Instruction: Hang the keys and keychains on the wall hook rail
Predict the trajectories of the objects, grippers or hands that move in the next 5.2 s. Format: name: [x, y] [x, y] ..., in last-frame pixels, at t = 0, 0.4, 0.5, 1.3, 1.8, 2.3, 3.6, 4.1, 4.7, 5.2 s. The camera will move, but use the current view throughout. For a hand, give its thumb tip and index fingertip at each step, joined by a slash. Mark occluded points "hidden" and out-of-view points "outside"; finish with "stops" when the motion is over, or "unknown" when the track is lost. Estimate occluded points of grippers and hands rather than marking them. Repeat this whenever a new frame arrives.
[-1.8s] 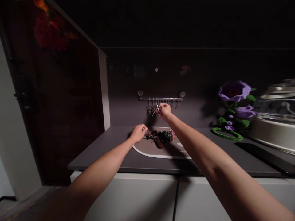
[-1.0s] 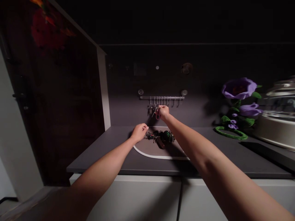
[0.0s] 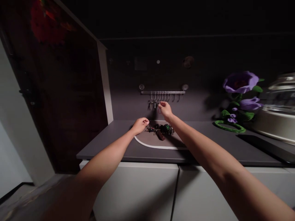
small key set with black head: [152, 129] [152, 129] [152, 129] [152, 129] [149, 127] [149, 124] [161, 109] [162, 101] [161, 102] [161, 103]
right hand: [158, 105]/[159, 103] [153, 122]/[151, 121] [153, 123]/[151, 124] [153, 125]/[151, 126] [153, 124]/[151, 125] [150, 121]/[149, 120] [161, 105]/[162, 107] [163, 98]/[163, 98] [162, 98]/[162, 98] [162, 100]/[162, 100]

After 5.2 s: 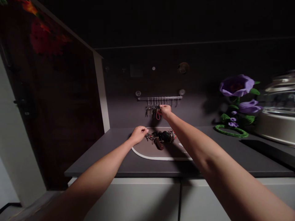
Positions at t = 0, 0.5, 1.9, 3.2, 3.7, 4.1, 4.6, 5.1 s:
keys with tan leather strap: [150, 137] [150, 137] [150, 137] [146, 131] [147, 130] stops
left hand: [148, 130]/[148, 133] [146, 129]/[147, 131] [144, 133]/[145, 135] [143, 124]/[144, 126] [144, 122]/[144, 124] [144, 119]/[143, 121] [144, 118]/[142, 119] [145, 118]/[143, 119]
right hand: [160, 106]/[160, 106] [160, 107]/[160, 108] [150, 132]/[149, 132] [149, 127]/[147, 127] [146, 124]/[145, 124] [145, 126]/[145, 123] [146, 123]/[146, 123] [146, 123]/[147, 124]

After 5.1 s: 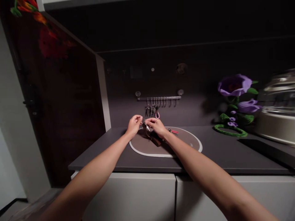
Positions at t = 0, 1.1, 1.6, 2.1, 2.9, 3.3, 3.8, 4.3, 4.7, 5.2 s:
keys with tan leather strap: [147, 129] [158, 111] stops
left hand: [143, 117]/[142, 118] [146, 126]/[146, 130] [145, 126]/[146, 130] [145, 127]/[146, 130] [145, 129]/[145, 130] [149, 128]/[149, 129] [148, 133]/[146, 133] [150, 133]/[150, 133] [154, 133]/[154, 133] [151, 130]/[152, 132]
right hand: [145, 122]/[145, 122] [161, 103]/[161, 104] [160, 105]/[160, 106] [159, 107]/[160, 108] [158, 116]/[157, 114] [157, 123]/[157, 121] [160, 128]/[157, 126] [159, 128]/[157, 128] stops

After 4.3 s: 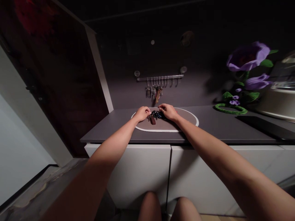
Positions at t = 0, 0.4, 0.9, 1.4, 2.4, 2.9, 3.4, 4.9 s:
keys with dark brown fob and silver ring: [153, 118] [153, 118] [153, 117] [151, 114] [151, 110] [152, 110] [153, 109] [164, 91]
left hand: [151, 113]/[151, 113] [154, 112]/[155, 113] [152, 110]/[153, 112] [148, 105]/[150, 107] [149, 101]/[149, 102] [152, 102]/[152, 102] [154, 102]/[153, 102] [148, 105]/[150, 108]
right hand: [160, 108]/[158, 108] [159, 110]/[157, 109] [160, 110]/[157, 109] [160, 110]/[157, 108] [156, 104]/[154, 103] [155, 104]/[154, 104] [157, 101]/[157, 103] [165, 82]/[165, 85]

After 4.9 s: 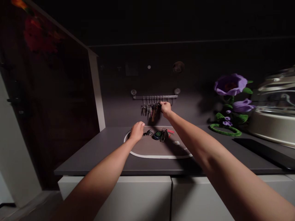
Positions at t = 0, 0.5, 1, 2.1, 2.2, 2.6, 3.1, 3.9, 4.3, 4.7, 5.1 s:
keys with black fob and metal clasp: [149, 133] [149, 133] [149, 133] [149, 133] [149, 133] [149, 133] [146, 133] [143, 128] [145, 127] stops
left hand: [143, 124]/[145, 127] [142, 124]/[144, 127] [141, 125]/[143, 126] [147, 133]/[148, 132] [147, 133]/[148, 132] [145, 130]/[146, 131] [143, 127]/[144, 129] [142, 121]/[144, 123] [144, 120]/[144, 122] stops

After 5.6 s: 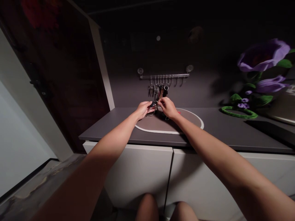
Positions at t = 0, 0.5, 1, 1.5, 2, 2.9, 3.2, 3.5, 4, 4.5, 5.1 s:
keys with black fob and metal clasp: [154, 106] [154, 106] [158, 105] [170, 98] [170, 95] [171, 92] stops
left hand: [153, 102]/[153, 103] [154, 103]/[155, 105] [155, 104]/[155, 105] [153, 107]/[154, 108] [153, 108]/[155, 110] stops
right hand: [159, 103]/[158, 104] [159, 101]/[159, 103] [161, 97]/[162, 99] [170, 90]/[171, 93] unknown

